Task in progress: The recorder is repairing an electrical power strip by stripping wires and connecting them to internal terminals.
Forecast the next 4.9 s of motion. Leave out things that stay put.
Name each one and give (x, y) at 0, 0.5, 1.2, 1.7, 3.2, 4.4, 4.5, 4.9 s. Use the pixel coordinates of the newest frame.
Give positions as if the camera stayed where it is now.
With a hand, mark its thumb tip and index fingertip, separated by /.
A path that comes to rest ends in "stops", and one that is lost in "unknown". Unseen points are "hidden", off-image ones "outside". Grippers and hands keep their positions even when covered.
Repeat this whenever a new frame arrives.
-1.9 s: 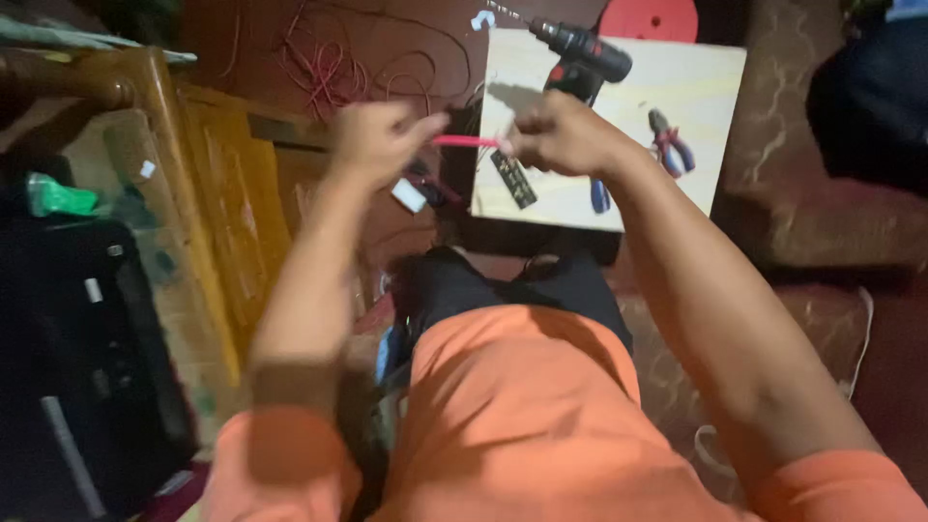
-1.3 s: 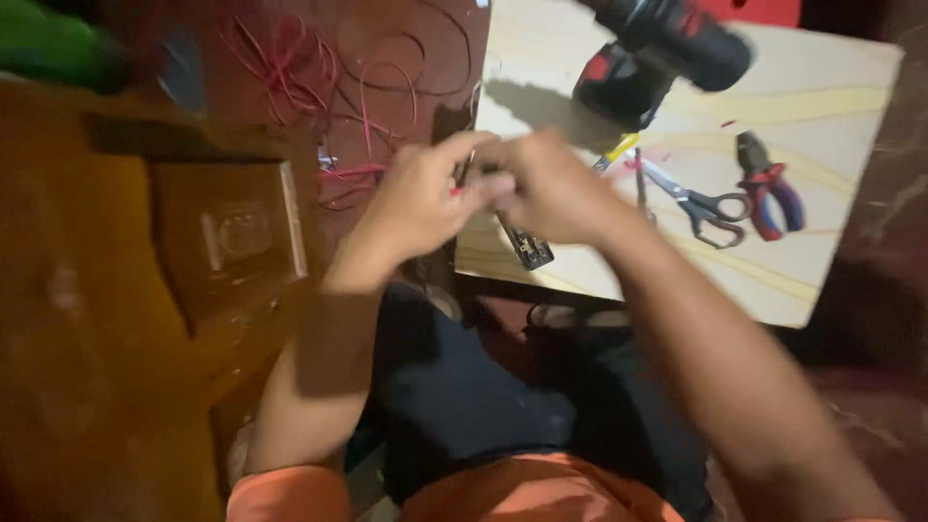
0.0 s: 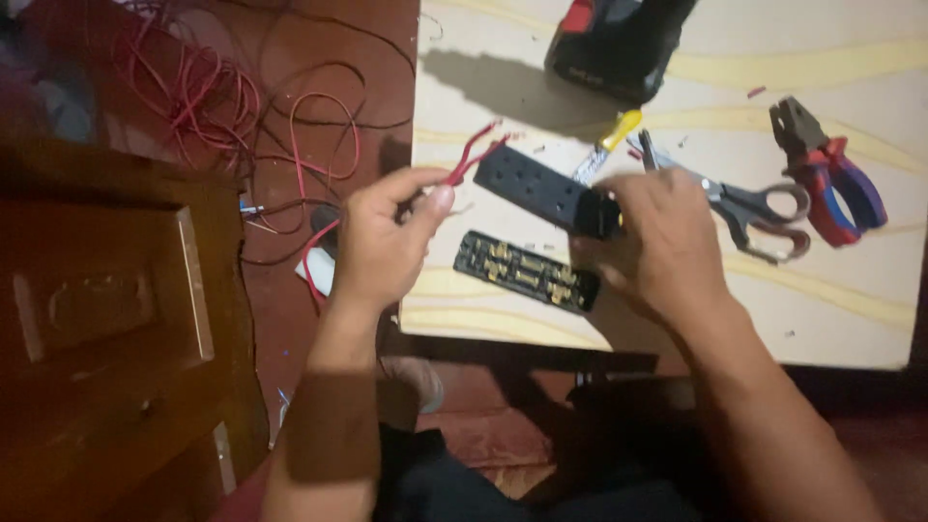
black power strip base with brass terminals: (526, 271) (526, 271) (520, 256) (538, 250) stops
black power strip cover with socket holes: (548, 193) (702, 148) (688, 146) (688, 146) (688, 165) (742, 112) (738, 117) (714, 141)
left hand: (447, 195)/(452, 180) (450, 193)/(459, 182) (462, 193)/(461, 185) (467, 196)/(465, 192) (460, 182)/(460, 185) stops
right hand: (584, 249)/(599, 194) (731, 190)/(763, 169) (558, 319)/(573, 249) (584, 302)/(600, 249) (699, 203)/(800, 164) (785, 134)/(800, 157) (786, 137)/(799, 154) (772, 140)/(764, 141)

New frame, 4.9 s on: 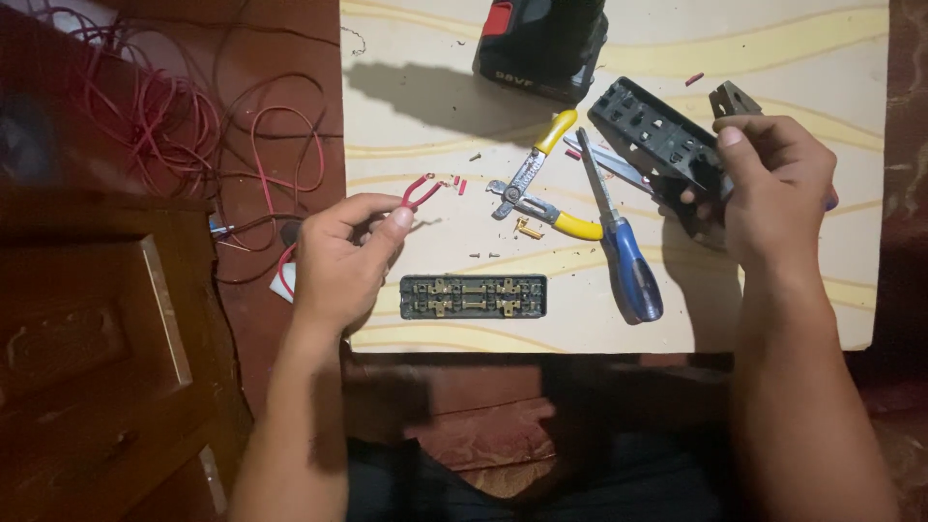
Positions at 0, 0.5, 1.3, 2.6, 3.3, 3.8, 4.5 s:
red two-core electrical wire: (409, 203) (404, 199) (441, 218) (439, 230) (416, 240) stops
black power strip cover with socket holes: (663, 139) (681, 138) (639, 137) stops
left hand: (406, 216)/(408, 214) (406, 212)/(407, 207) (438, 232)/(438, 230) (441, 237)/(445, 231) (451, 243)/(453, 237) (451, 240)/(453, 240) (460, 247)/(457, 250)
right hand: (726, 131)/(719, 132) (702, 155)/(728, 135) (479, 234)/(480, 201) (478, 228)/(476, 215) (548, 160)/(548, 172) (487, 242)/(483, 211) (484, 237)/(480, 228)

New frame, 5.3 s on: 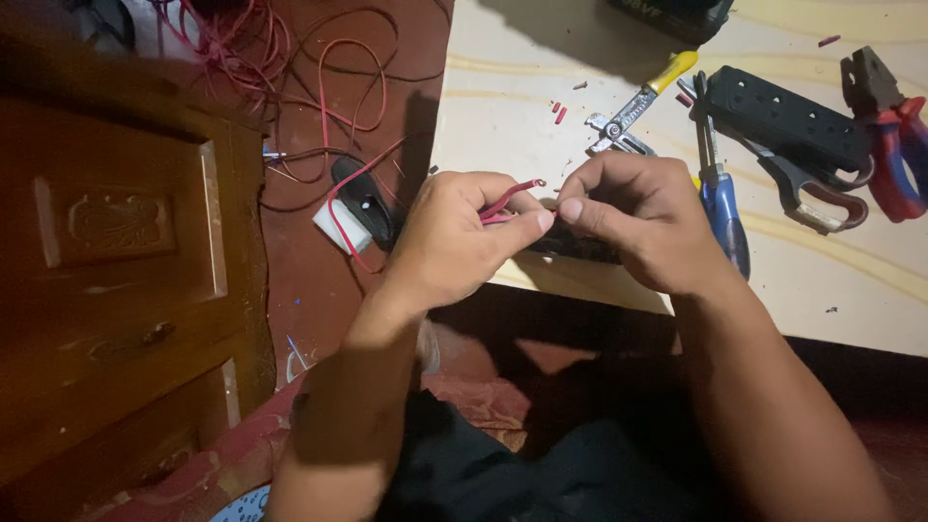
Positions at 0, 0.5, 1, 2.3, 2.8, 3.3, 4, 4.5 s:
red two-core electrical wire: (502, 203) (493, 169) (503, 174) hidden hidden hidden (659, 214) (654, 190)
black smartphone: hidden hidden hidden hidden (230, 454) (413, 365) hidden hidden
left hand: (547, 220)/(538, 221) (511, 171)/(513, 153) (522, 177)/(527, 152) (358, 407)/(330, 344) (248, 502)/(188, 440) (415, 417)/(356, 337) (371, 221)/(302, 149) (694, 210)/(676, 155)
right hand: (567, 208)/(566, 203) (643, 140)/(646, 129) (582, 205)/(583, 188) unknown

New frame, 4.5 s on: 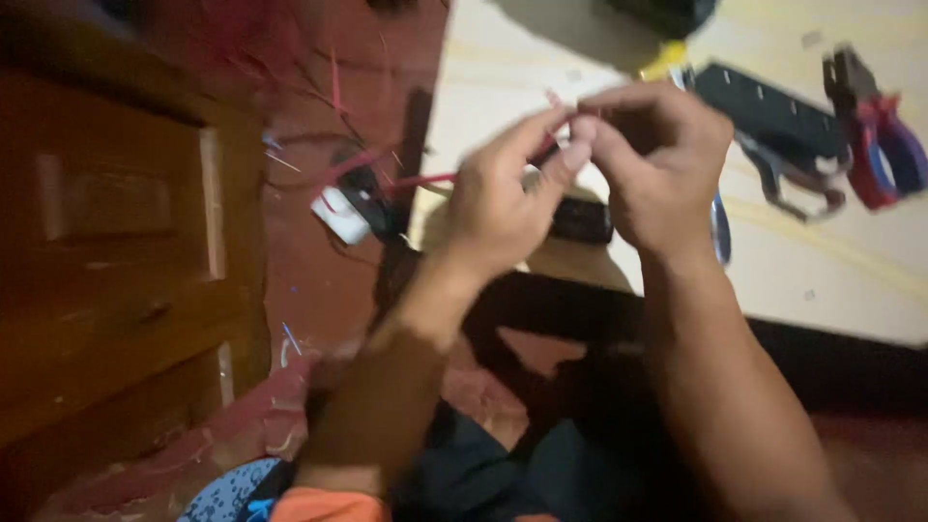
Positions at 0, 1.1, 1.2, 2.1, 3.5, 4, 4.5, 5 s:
red two-core electrical wire: (551, 133) (517, 151) (518, 152) (502, 144) (522, 157) (518, 161) (529, 161) (532, 167)
left hand: (583, 149)/(570, 95) (555, 151)/(558, 144) (556, 154)/(558, 150) (535, 139)/(535, 132) (549, 153)/(557, 137) (549, 152)/(556, 132) (554, 148)/(560, 122) (559, 139)/(562, 116)
right hand: (583, 119)/(592, 110) (584, 137)/(577, 143) (584, 143)/(576, 144) (568, 200)/(565, 186) (586, 148)/(592, 139) (579, 152)/(587, 151) (583, 146)/(589, 138) (586, 140)/(590, 132)

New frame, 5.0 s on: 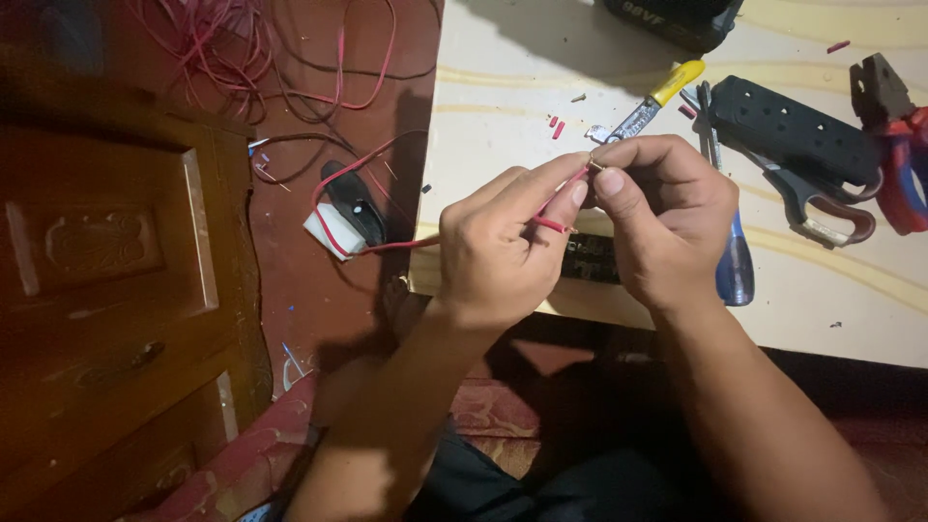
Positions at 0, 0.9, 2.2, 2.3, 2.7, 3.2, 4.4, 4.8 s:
red two-core electrical wire: (548, 213) (561, 220) (547, 210) (549, 211) (546, 210) (553, 211) (511, 156) (513, 169)
small metal screw: (596, 165) (597, 166) (583, 167) (586, 166) (583, 165) (590, 162) (554, 138) (554, 161)
left hand: (578, 181)/(581, 156) (581, 185)/(580, 153) (567, 185)/(573, 146) (570, 184)/(574, 147) (570, 182)/(573, 147) (569, 189)/(576, 150) (520, 151)/(509, 127) (517, 153)/(516, 127)
right hand: (604, 173)/(606, 162) (611, 161)/(603, 183) (585, 177)/(595, 165) (587, 182)/(597, 170) (595, 172)/(593, 167) (594, 173)/(599, 172) (561, 219)/(553, 210) (569, 214)/(557, 208)

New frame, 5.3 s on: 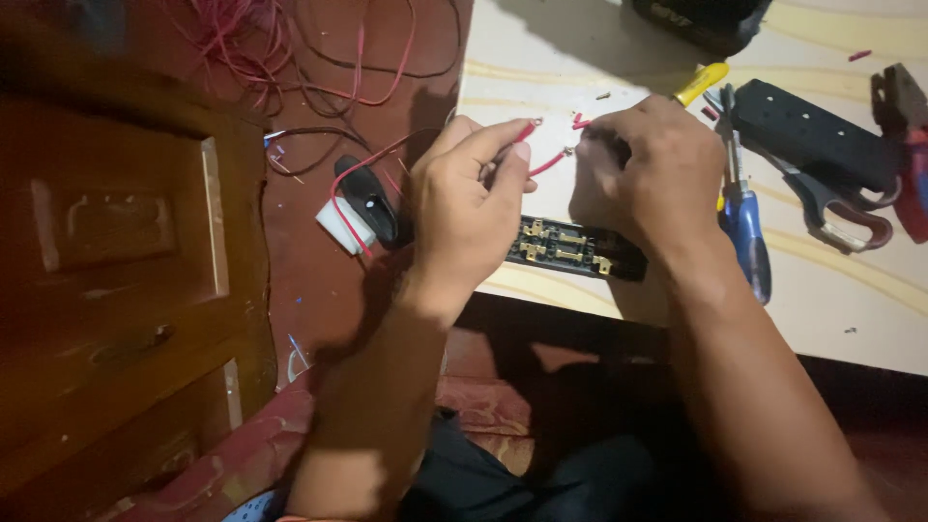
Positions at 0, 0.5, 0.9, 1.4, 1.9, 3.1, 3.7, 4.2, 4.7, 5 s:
red two-core electrical wire: (528, 152) (528, 156) (527, 158) (532, 166) (508, 150) (543, 164) (548, 165) (549, 162) (560, 158) (559, 161)
small metal screw: (570, 149) (569, 158) (570, 164) (573, 173) (544, 152) hidden hidden hidden hidden hidden
small metal screw: hidden (619, 127) (623, 142) hidden hidden (563, 142) (566, 151) stops
left hand: (522, 144)/(531, 117) (530, 155)/(536, 132) (529, 158)/(533, 139) (531, 166)/(536, 149) (505, 155)/(510, 137) (547, 167)/(549, 142) (548, 169)/(552, 146) (549, 171)/(553, 145) (548, 178)/(556, 148) (543, 172)/(553, 139)
right hand: (586, 144)/(596, 128) (632, 127)/(632, 128) (632, 144)/(629, 145) (683, 210)/(689, 203) (611, 295)/(612, 280) (577, 152)/(579, 144) (575, 152)/(579, 139) (573, 146)/(577, 144) (581, 142)/(575, 157) (574, 153)/(571, 156)

